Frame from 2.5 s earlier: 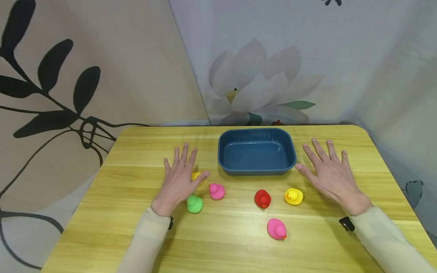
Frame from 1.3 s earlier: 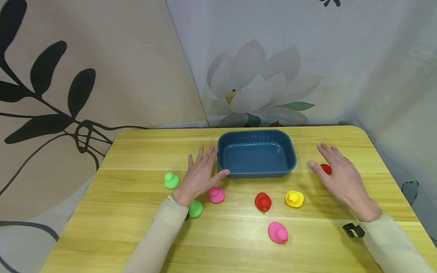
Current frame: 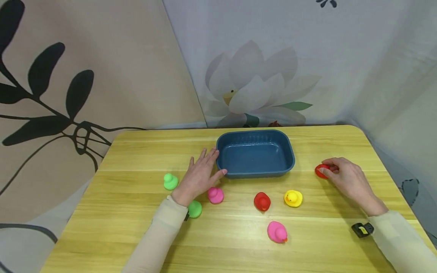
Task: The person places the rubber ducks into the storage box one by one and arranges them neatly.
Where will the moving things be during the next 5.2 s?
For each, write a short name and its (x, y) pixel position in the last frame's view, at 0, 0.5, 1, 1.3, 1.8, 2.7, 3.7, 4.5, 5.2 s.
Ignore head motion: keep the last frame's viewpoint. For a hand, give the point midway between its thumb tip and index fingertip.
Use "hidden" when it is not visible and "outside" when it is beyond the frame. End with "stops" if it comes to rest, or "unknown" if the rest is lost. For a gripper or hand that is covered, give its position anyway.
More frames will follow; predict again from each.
red rubber duck: (322, 171) (316, 157) (299, 149) (288, 146) (279, 145) (270, 148) stops
right hand: (317, 166) (313, 156) (297, 149) (287, 146) (276, 145) (267, 148) (264, 148) (283, 165) (286, 188)

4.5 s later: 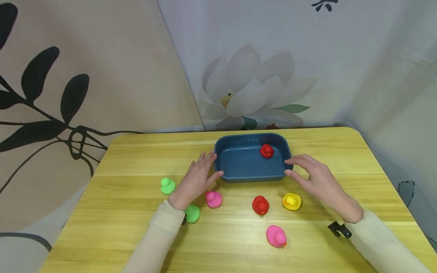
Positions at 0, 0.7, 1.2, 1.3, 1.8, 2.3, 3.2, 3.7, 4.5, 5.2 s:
yellow rubber duck: (292, 201) (292, 201) (291, 201) (291, 201) (292, 203) (290, 195) (282, 179) (276, 168) (265, 155) (258, 152)
right hand: (281, 168) (284, 190) (283, 197) (283, 198) (283, 201) (285, 196) (278, 181) (274, 169) (263, 155) (255, 150)

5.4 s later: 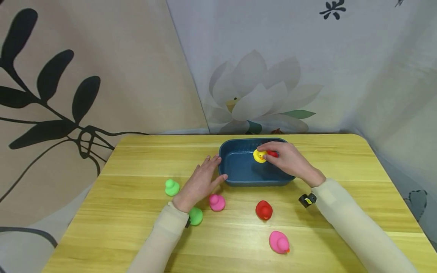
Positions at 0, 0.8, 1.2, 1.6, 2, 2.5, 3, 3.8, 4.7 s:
red rubber duck: (264, 210) (264, 210) (264, 210) (264, 210) (264, 210) (264, 210) (264, 210) (264, 210) (263, 194)
right hand: (258, 154) (254, 154) (254, 154) (254, 154) (257, 157) (262, 175) (262, 195) (259, 213) (262, 199)

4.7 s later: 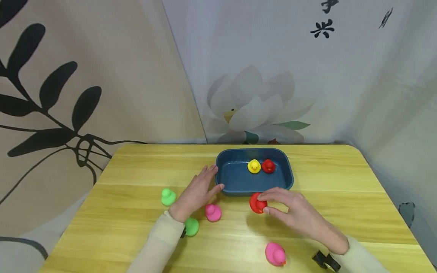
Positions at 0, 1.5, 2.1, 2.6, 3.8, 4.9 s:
red rubber duck: (258, 202) (240, 162) (239, 156) (237, 162) (240, 165) (241, 168)
right hand: (257, 208) (236, 161) (234, 155) (232, 159) stops

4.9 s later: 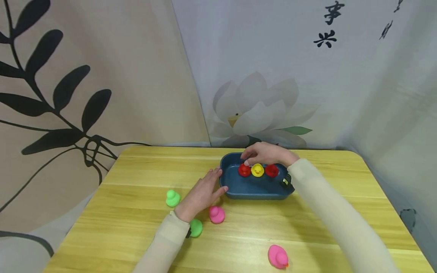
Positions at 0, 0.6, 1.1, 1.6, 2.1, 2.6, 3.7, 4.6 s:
right hand: (239, 161) (250, 159) (267, 164) (280, 175) (284, 180) stops

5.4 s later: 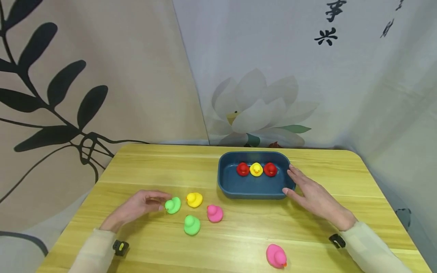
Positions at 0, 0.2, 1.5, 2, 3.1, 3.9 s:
green rubber duck: (173, 205) (173, 206) (196, 182) (220, 169) (230, 168) (230, 169)
left hand: (163, 203) (166, 204) (192, 180) (215, 167) (229, 167) (228, 169)

